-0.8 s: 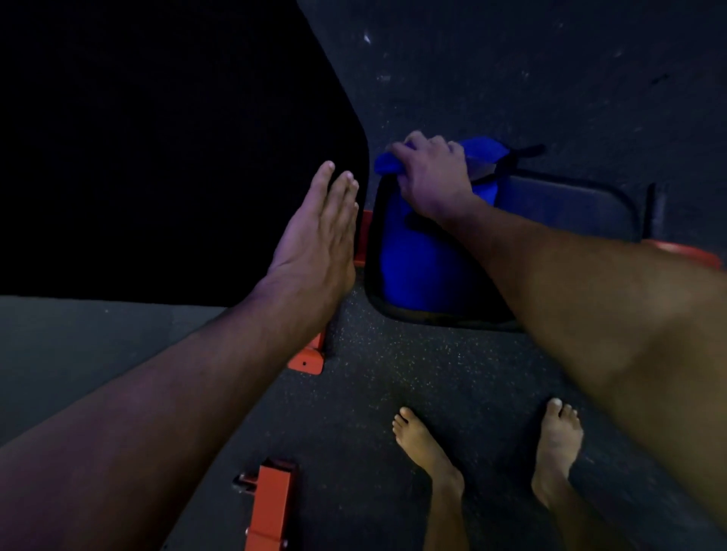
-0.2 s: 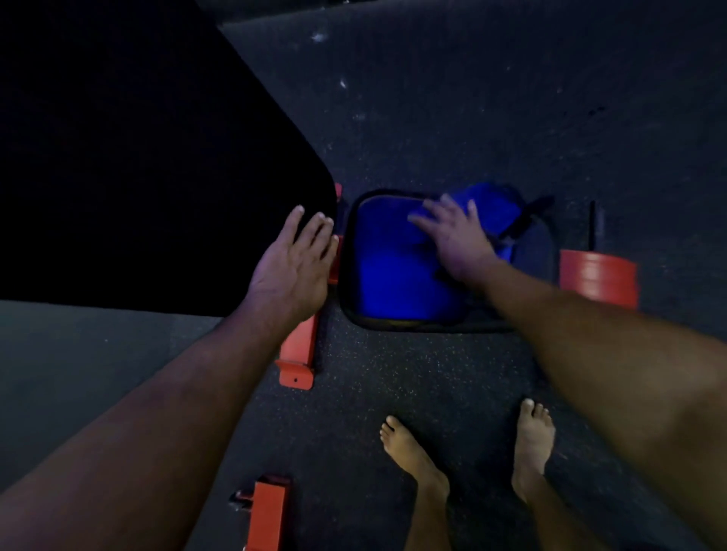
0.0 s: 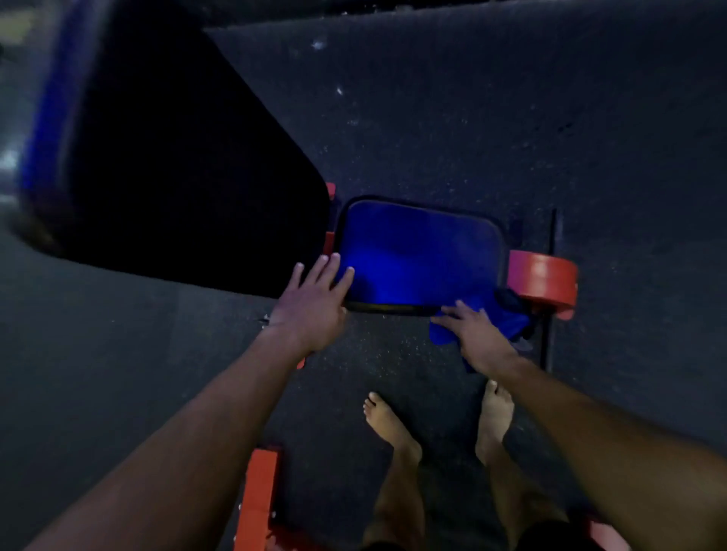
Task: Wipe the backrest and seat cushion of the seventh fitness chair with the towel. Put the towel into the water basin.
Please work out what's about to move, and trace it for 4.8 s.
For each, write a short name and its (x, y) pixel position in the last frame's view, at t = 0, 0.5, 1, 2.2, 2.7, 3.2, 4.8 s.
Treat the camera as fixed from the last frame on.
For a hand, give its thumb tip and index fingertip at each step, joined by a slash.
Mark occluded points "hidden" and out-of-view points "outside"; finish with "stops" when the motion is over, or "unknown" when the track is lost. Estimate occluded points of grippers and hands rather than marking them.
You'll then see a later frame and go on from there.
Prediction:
blue towel with black trim: (494, 318) (643, 468) hidden hidden hidden hidden outside
left hand: (341, 304)/(350, 263) (565, 453)/(606, 358) unknown
right hand: (468, 336)/(433, 311) (708, 485)/(596, 386) unknown

